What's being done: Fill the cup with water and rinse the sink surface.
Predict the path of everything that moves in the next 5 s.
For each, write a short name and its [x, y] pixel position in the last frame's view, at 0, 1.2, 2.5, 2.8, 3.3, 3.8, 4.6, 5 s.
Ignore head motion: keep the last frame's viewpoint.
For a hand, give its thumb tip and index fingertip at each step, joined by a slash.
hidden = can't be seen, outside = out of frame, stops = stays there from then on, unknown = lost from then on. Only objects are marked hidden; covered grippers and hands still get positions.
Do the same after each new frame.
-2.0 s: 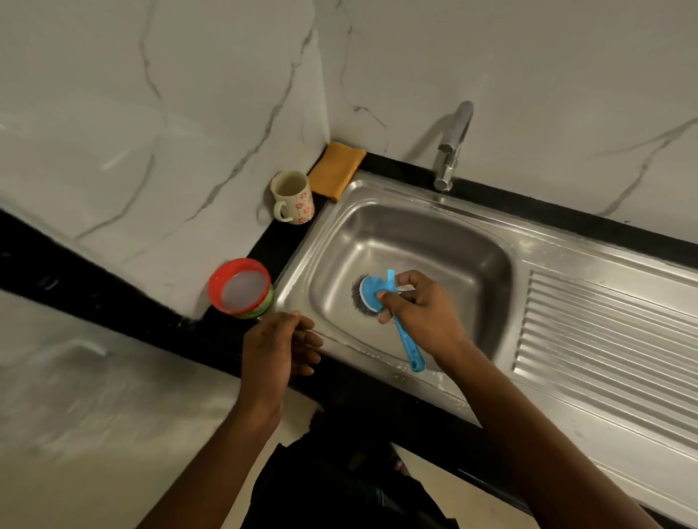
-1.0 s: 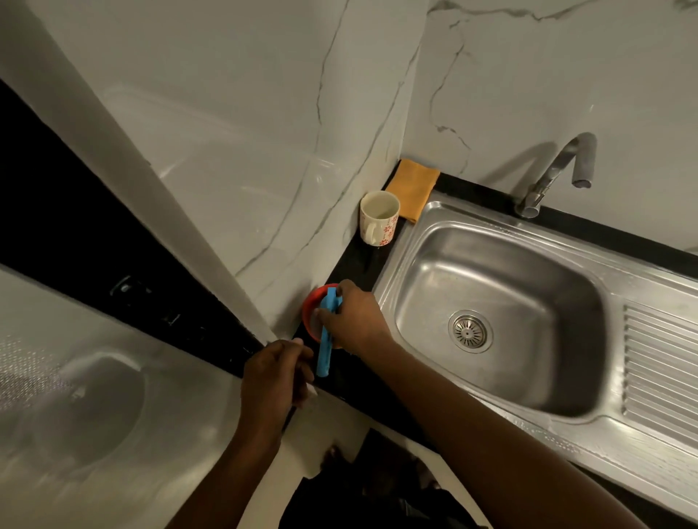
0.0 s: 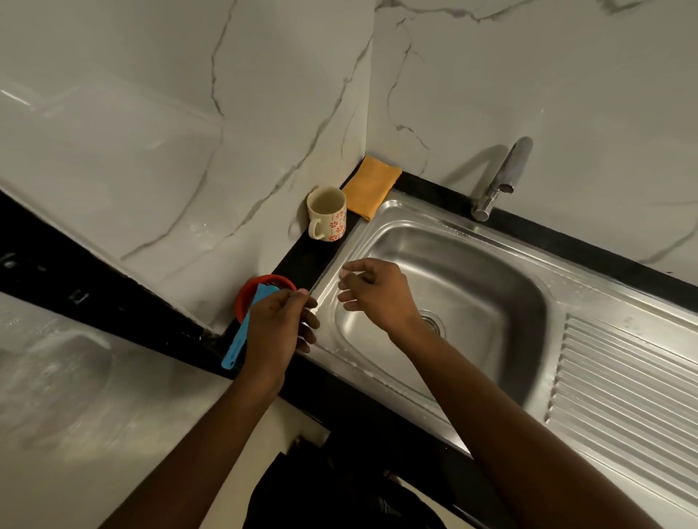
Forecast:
cream mug with red flowers: [326, 214] [355, 225] [477, 245] [478, 246] [480, 239] [472, 235] [477, 242] [476, 243]
chrome tap handle: [481, 213] [481, 213] [470, 216] [468, 215] [467, 209] stops
left hand: [302, 292]/[314, 306] [312, 247]/[320, 262] [465, 208]/[463, 219] [461, 208]/[458, 220] [437, 226]/[443, 229] [441, 244]/[452, 252] [443, 249]/[452, 257] [439, 253]/[449, 261]
right hand: [347, 274]/[345, 272] [352, 235]/[346, 251] [491, 247]/[473, 263] [490, 247]/[474, 262] [498, 240]/[482, 266] [493, 234]/[478, 261] [497, 241]/[483, 257] [496, 241]/[486, 253]

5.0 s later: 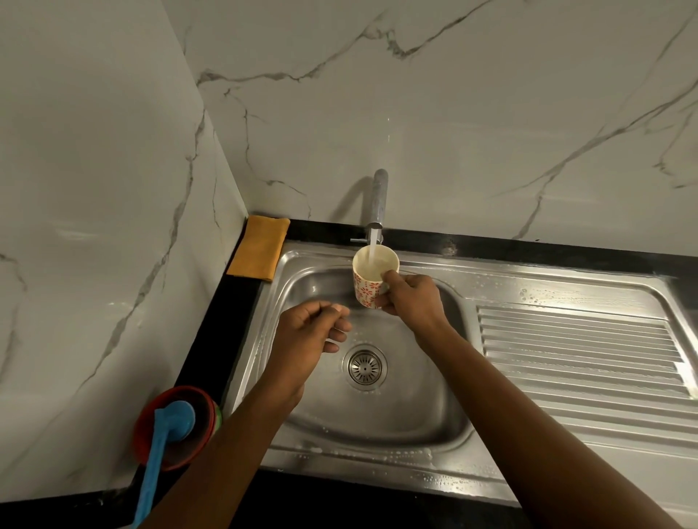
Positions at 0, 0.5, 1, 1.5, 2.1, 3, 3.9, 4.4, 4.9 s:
cream mug with red flowers: [375, 275] [374, 273] [380, 284] [561, 389] outside outside outside outside outside
left hand: [335, 309]/[347, 312] [329, 309]/[339, 313] [329, 313]/[340, 318] [477, 380]/[488, 390] [696, 452]/outside outside outside outside outside
right hand: [388, 272]/[382, 286] [386, 272]/[378, 287] [394, 287]/[386, 303] [587, 397]/[574, 427] outside outside outside outside outside

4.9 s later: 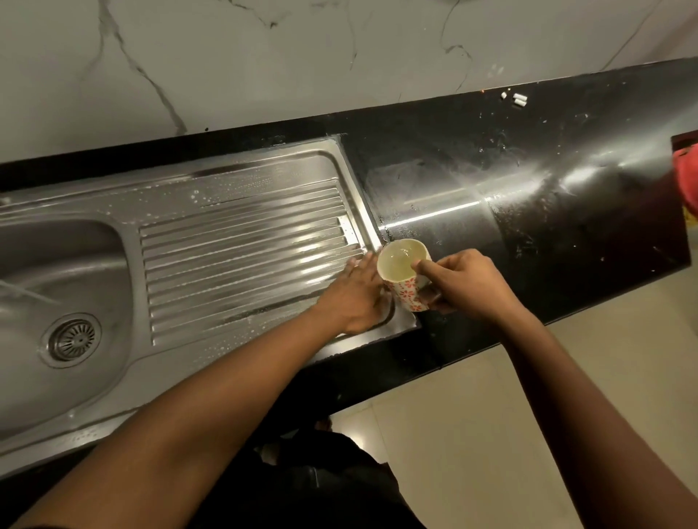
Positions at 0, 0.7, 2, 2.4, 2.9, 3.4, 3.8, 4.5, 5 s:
cream mug with red flowers: [406, 273] [378, 310] [382, 297] [351, 298] [349, 307] [345, 312] [352, 305] [312, 296] [369, 270]
left hand: [388, 296]/[386, 268] [368, 368]/[369, 328] [356, 360]/[328, 313] [284, 370]/[248, 326] [326, 377]/[312, 325] [293, 391]/[275, 338] [254, 394]/[223, 345] [299, 352]/[280, 311] [316, 329]/[270, 293]
right hand: [416, 262]/[419, 286] [391, 300]/[416, 320] [388, 288]/[413, 307] [358, 290]/[386, 307] [358, 299]/[382, 314] [349, 306]/[382, 315] [356, 296]/[383, 312] [324, 283]/[342, 306] [378, 258]/[383, 276]

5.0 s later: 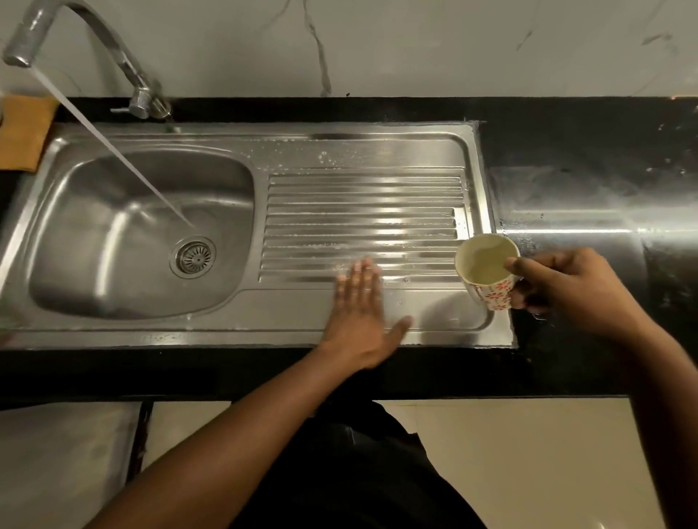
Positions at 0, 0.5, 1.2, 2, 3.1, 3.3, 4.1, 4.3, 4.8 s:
cream mug with red flowers: [490, 270] [509, 269] [464, 251] [497, 246] [493, 231] [472, 232] [481, 228] [477, 230] [489, 239]
left hand: [409, 313]/[372, 266] [375, 297]/[342, 255] [434, 290]/[416, 249] [474, 288]/[455, 246] [420, 250]/[399, 219] [339, 245]/[309, 217] [352, 251]/[330, 223] [326, 248]/[295, 223] [435, 263]/[412, 229]
right hand: [506, 261]/[504, 281] [522, 255]/[525, 283] [462, 238]/[495, 267] [495, 225]/[515, 251] [508, 213]/[505, 236] [483, 215]/[485, 241] [495, 209]/[494, 233] [492, 209]/[488, 231] [501, 220]/[501, 240]

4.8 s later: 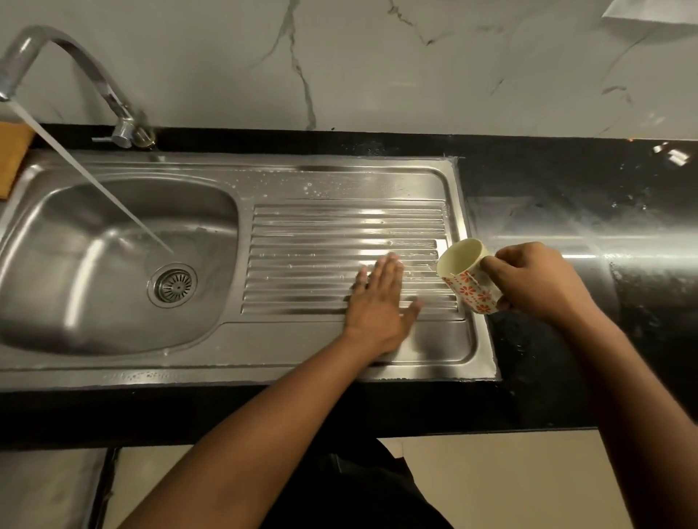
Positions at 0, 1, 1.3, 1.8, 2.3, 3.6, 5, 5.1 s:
cream mug with red flowers: [470, 276] [501, 289] [480, 271] [389, 249] [387, 275] [37, 161] [42, 151] [41, 150]
left hand: [418, 297]/[395, 261] [454, 313]/[442, 272] [456, 307]/[445, 266] [332, 281]/[312, 251] [252, 286]/[231, 264] outside/[24, 227] [2, 204]/[26, 206] [3, 204]/[28, 207]
right hand: [480, 258]/[481, 276] [509, 270]/[513, 292] [490, 261]/[506, 278] [382, 257]/[401, 268] [400, 265]/[403, 287] [64, 165]/[50, 170] [69, 154]/[57, 163] [68, 154]/[57, 161]

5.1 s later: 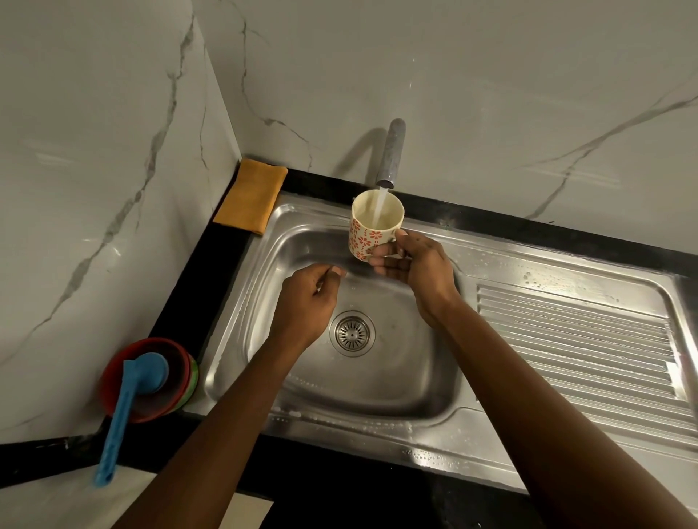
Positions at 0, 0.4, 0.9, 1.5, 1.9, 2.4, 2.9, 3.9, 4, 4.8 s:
cream mug with red flowers: [375, 225] [377, 226] [378, 226] [384, 228] [473, 268] outside outside outside outside outside
left hand: [334, 268]/[347, 271] [336, 270]/[350, 273] [334, 272]/[348, 273] [342, 272]/[356, 274] [408, 289]/[416, 297] [625, 378]/[619, 364] [683, 399]/[681, 371] [638, 328]/[613, 294] [656, 342]/[640, 304] [648, 302]/[620, 268]
right hand: [400, 234]/[384, 236] [403, 235]/[387, 235] [403, 235]/[387, 237] [410, 236]/[394, 238] [505, 283]/[481, 287] outside outside outside outside outside

